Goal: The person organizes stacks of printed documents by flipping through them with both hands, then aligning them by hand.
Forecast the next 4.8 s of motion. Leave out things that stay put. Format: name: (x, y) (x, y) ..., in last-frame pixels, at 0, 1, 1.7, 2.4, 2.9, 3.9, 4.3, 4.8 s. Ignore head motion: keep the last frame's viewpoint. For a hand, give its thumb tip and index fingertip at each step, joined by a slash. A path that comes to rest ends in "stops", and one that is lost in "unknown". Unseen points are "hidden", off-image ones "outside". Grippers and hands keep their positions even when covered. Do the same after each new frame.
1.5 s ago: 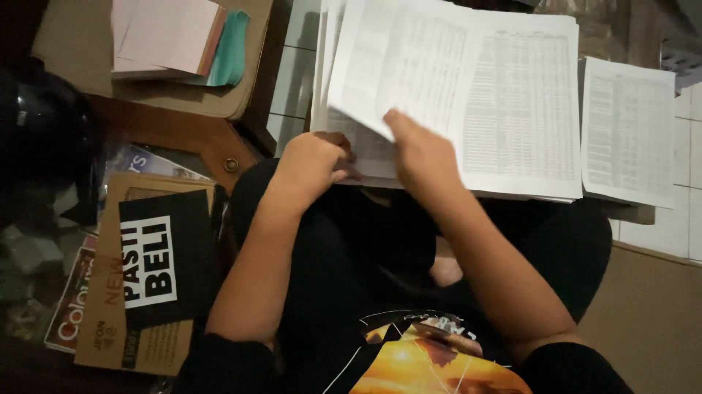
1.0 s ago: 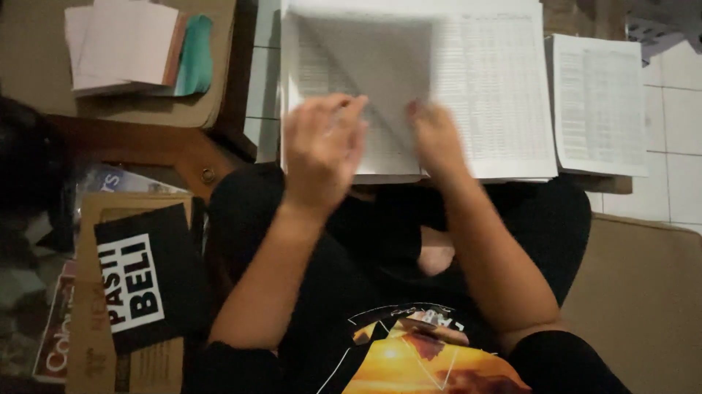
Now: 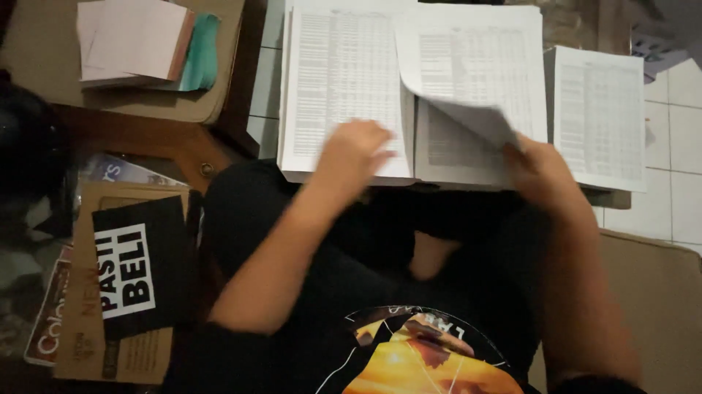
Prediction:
bundle of printed sheets: (472, 71) (367, 65) (488, 83) (440, 36) (360, 79) (493, 86) (492, 75) (363, 73)
left hand: (393, 159)/(391, 141) (359, 127)/(360, 109) (435, 180)/(429, 171) (326, 167)/(323, 147) (323, 149)/(319, 150) (440, 167)/(426, 171) (380, 140)/(377, 120) (323, 174)/(315, 166)
right hand: (508, 152)/(501, 150) (407, 127)/(407, 122) (499, 164)/(472, 142) (465, 103)/(453, 84) (332, 160)/(339, 129) (513, 183)/(480, 145) (534, 132)/(537, 145) (362, 143)/(348, 131)

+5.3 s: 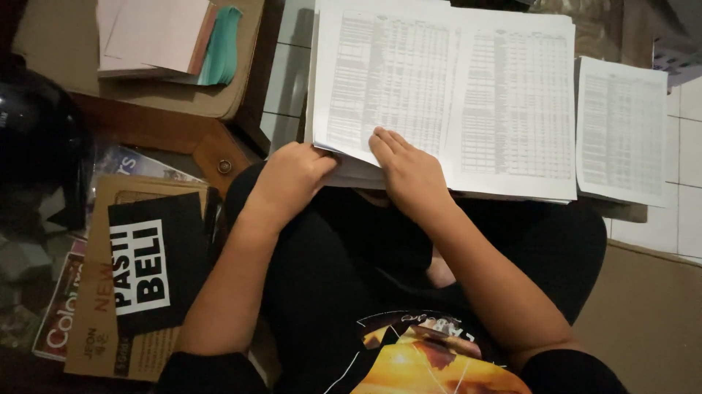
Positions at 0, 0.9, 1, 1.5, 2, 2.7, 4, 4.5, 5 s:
bundle of printed sheets: (384, 82) (393, 78) (386, 55) (550, 78) (524, 101) (517, 85) (396, 84) (451, 53) (547, 82)
left hand: (327, 174)/(330, 170) (340, 155)/(342, 146) (354, 137)/(362, 126) (483, 195)/(467, 182) (469, 192)/(462, 184) (410, 145)/(402, 120) (327, 176)/(326, 171) (421, 140)/(429, 126) (481, 189)/(470, 176)
right hand: (388, 156)/(373, 144) (383, 158)/(380, 136) (417, 135)/(410, 126) (573, 132)/(563, 112) (532, 180)/(507, 157) (559, 162)/(555, 167) (389, 157)/(379, 143) (485, 100)/(472, 105) (559, 157)/(534, 136)

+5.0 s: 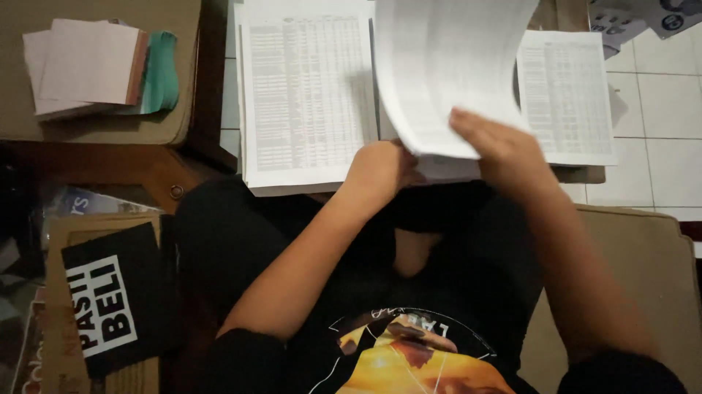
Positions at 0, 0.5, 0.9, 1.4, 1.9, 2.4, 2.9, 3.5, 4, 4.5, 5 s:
bundle of printed sheets: (452, 66) (438, 80) (363, 41) (305, 88) (407, 36) (448, 76) (441, 75) (311, 81) (314, 61) (445, 64) (438, 75)
left hand: (419, 178)/(407, 166) (415, 156)/(416, 157) (296, 183)/(285, 163) (277, 188)/(274, 183) (378, 137)/(378, 135) (412, 174)/(405, 170) (406, 147)/(405, 148) (278, 182)/(275, 173) (320, 133)/(317, 131) (415, 179)/(400, 176) (389, 159)/(386, 153)
right hand: (479, 137)/(451, 120) (464, 161)/(449, 142) (410, 104)/(391, 81) (317, 160)/(305, 150) (438, 88)/(437, 79) (462, 149)/(444, 132) (468, 144)/(459, 130) (316, 141)/(303, 132) (358, 117)/(351, 111) (486, 124)/(469, 104) (473, 156)/(457, 139)

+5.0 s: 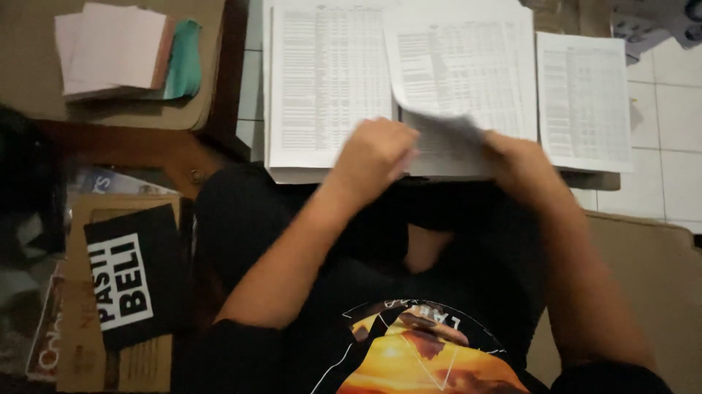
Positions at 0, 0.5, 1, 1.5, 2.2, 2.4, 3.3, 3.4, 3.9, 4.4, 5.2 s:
bundle of printed sheets: (461, 71) (343, 58) (341, 52) (490, 57) (469, 64) (422, 35) (424, 35) (429, 53) (460, 37) (455, 69) (442, 81)
left hand: (410, 150)/(408, 145) (304, 165)/(300, 156) (326, 121)/(330, 109) (442, 178)/(422, 167) (354, 143)/(348, 126) (320, 170)/(305, 153) (309, 28)/(262, 13) (322, 60)/(297, 53) (338, 73)/(301, 28) (339, 49)/(322, 8) (341, 62)/(317, 30)
right hand: (491, 153)/(476, 135) (352, 117)/(335, 108) (378, 123)/(373, 114) (528, 114)/(505, 93) (512, 117)/(514, 135) (457, 92)/(446, 85) (522, 57)/(520, 37) (519, 75)/(522, 61) (549, 97)/(599, 46) (577, 98)/(637, 45) (547, 78)/(561, 54)

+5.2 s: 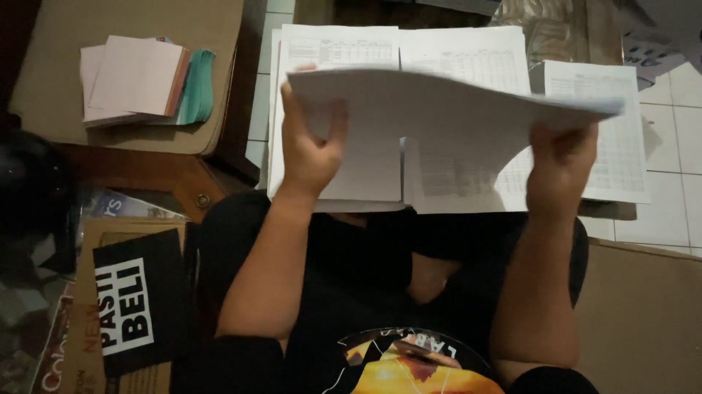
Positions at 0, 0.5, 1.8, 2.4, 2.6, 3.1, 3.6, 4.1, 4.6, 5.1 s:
bundle of printed sheets: (439, 120) (441, 120) (440, 123) (438, 125) (438, 112) (431, 142) (440, 123) (439, 131) (568, 221) outside
left hand: (338, 102)/(315, 72) (317, 114)/(336, 89) (320, 112)/(319, 85) (324, 110)/(251, 67) (316, 122)/(321, 89) (321, 124)/(334, 129) (333, 118)/(275, 56) (340, 127)/(340, 113) (469, 168)/(479, 182) (569, 209)/(576, 207)
right hand: (547, 118)/(561, 94) (572, 132)/(593, 105) (558, 148)/(614, 110) (546, 144)/(630, 104) (530, 148)/(542, 109) (551, 150)/(533, 151) (537, 159)/(575, 96) (532, 175)/(536, 156) (586, 297)/(574, 285) (684, 255)/(695, 239)

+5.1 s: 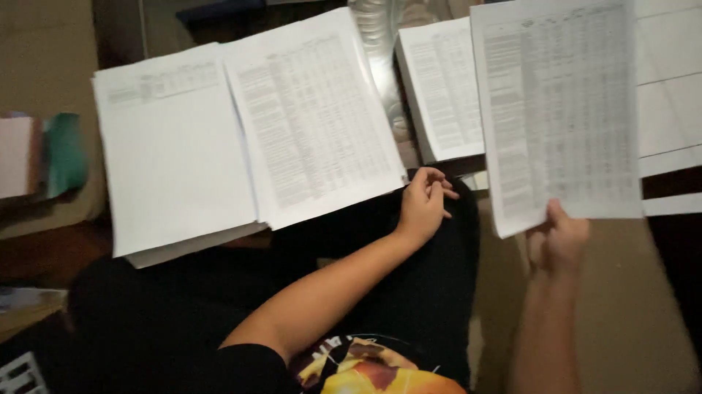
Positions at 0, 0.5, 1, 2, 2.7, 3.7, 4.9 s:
bundle of printed sheets: (559, 112) (484, 72) (476, 78) (474, 82) (473, 81) (472, 81) (439, 82)
left hand: (438, 181)/(445, 177) (438, 118)/(427, 121) (435, 116)/(425, 118) (438, 119)/(426, 119) (435, 119)/(424, 118) (438, 120)/(424, 121) (467, 242)/(468, 264)
right hand: (548, 199)/(559, 179) (495, 129)/(511, 121) (484, 127)/(505, 120) (490, 133)/(510, 132) (489, 131)/(509, 131) (484, 130)/(504, 127) unknown

